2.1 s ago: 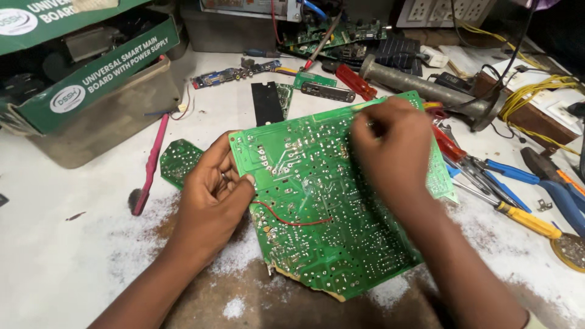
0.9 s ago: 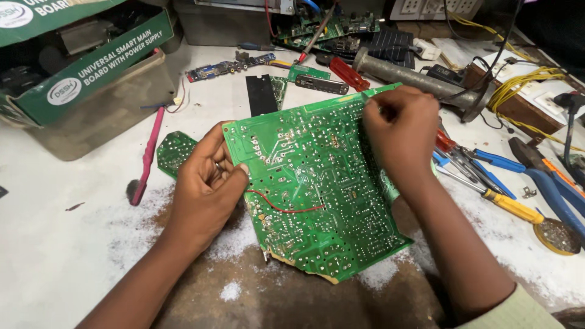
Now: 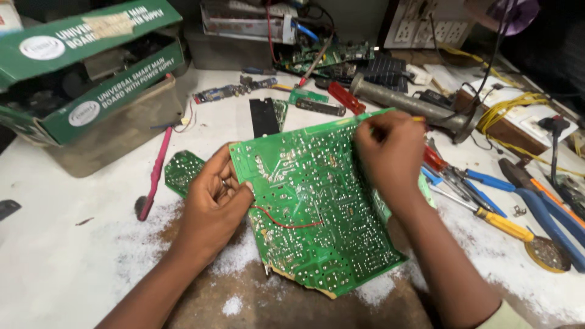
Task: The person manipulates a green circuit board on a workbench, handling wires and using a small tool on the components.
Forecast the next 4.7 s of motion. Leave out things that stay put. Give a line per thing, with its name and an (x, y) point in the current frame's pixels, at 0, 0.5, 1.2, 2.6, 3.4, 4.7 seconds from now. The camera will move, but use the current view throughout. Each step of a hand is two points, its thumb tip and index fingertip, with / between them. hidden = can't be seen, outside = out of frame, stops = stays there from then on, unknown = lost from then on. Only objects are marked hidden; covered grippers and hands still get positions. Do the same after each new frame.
small metal scraping blade: hidden (328, 128) (329, 133) (310, 132) (331, 125) (310, 132)
right hand: (362, 127)/(365, 126) (341, 132)/(344, 130) (336, 134)/(339, 133) (321, 139)/(322, 137) (336, 130)/(337, 128) (319, 136)/(322, 134)

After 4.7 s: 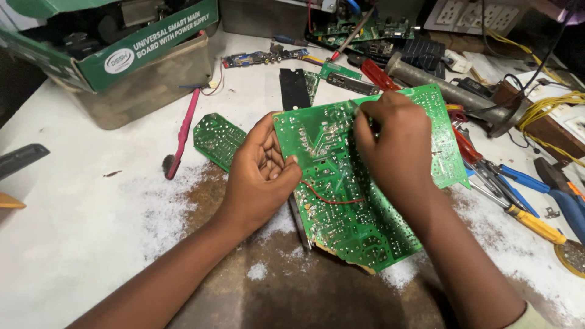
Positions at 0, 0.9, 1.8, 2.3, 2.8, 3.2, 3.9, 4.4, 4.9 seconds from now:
small metal scraping blade: (356, 106) (355, 104) (395, 100) (388, 102) (397, 99) (417, 98) (421, 94) (421, 97) (414, 101)
left hand: (299, 162)/(294, 119) (297, 164)/(292, 119) (296, 156)/(299, 117) (304, 154)/(296, 108) (303, 154)/(299, 111) (304, 154)/(300, 112) (304, 154)/(298, 110) (301, 156)/(294, 112) (300, 156)/(290, 107)
right hand: (365, 112)/(368, 110) (370, 112)/(372, 111) (395, 106)/(399, 104) (397, 108)/(400, 104) (410, 105)/(411, 104) (421, 101)/(423, 99) (428, 96)/(429, 95) (427, 101)/(430, 97) (427, 105)/(427, 101)

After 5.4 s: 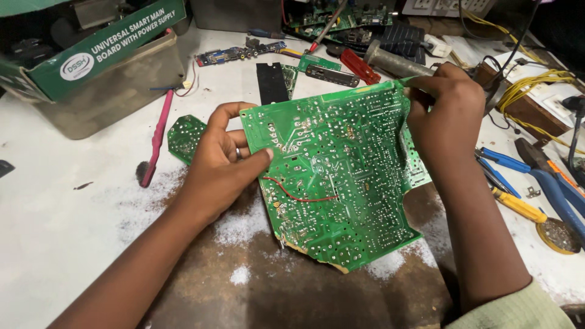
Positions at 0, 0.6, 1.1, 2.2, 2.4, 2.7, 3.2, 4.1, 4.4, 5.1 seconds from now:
left hand: (270, 151)/(258, 111) (290, 121)/(287, 107) (286, 120)/(282, 104) (284, 121)/(282, 107) (285, 121)/(282, 107) (284, 120)/(282, 105) (283, 120)/(281, 105) (283, 121)/(280, 108) stops
right hand: (411, 94)/(411, 87) (395, 91)/(398, 85) (390, 87)/(393, 85) (386, 92)/(389, 87) (390, 88)/(390, 82) (385, 87)/(388, 82) (386, 88)/(389, 85) (392, 85)/(394, 83) (391, 84)/(393, 81) (386, 89)/(388, 85)

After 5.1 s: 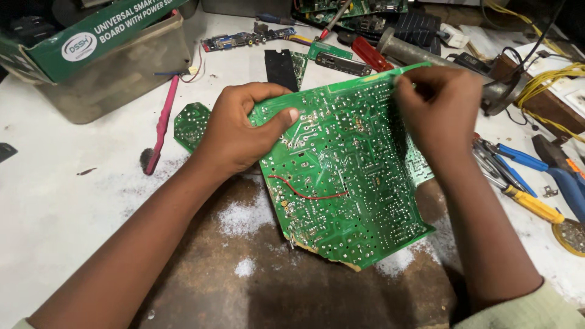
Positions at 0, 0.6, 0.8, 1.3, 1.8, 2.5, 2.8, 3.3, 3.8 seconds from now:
small metal scraping blade: (395, 77) (390, 76) (400, 71) (380, 84) (399, 74) (403, 76) (399, 74) (383, 81) (399, 76)
right hand: (406, 78)/(408, 73) (397, 77)/(401, 73) (403, 77)/(406, 73) (395, 84)/(399, 83) (407, 80)/(409, 73) (403, 82)/(405, 77) stops

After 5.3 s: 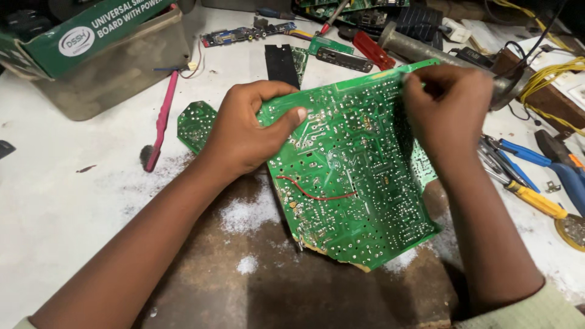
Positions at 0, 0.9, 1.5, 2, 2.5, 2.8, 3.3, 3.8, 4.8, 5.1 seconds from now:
small metal scraping blade: (404, 76) (405, 77) (404, 73) (409, 69) (410, 68) (415, 69) (405, 76) (419, 65) (415, 70) (410, 74)

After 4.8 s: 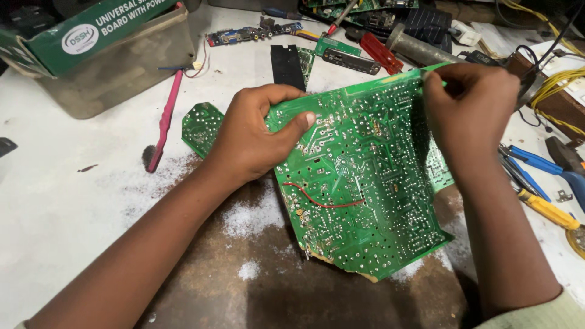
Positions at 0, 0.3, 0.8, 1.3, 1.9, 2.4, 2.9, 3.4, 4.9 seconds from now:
small metal scraping blade: (424, 73) (418, 77) (424, 78) (409, 83) (403, 83) (419, 75) (392, 87) (415, 78) (369, 87)
right hand: (426, 78)/(428, 74) (429, 81)/(430, 79) (426, 79)/(432, 76) (418, 84)/(421, 81) (415, 85)/(419, 82) (423, 85)/(425, 83) (409, 92)/(412, 91) (419, 87)/(420, 85) (383, 93)/(387, 95)

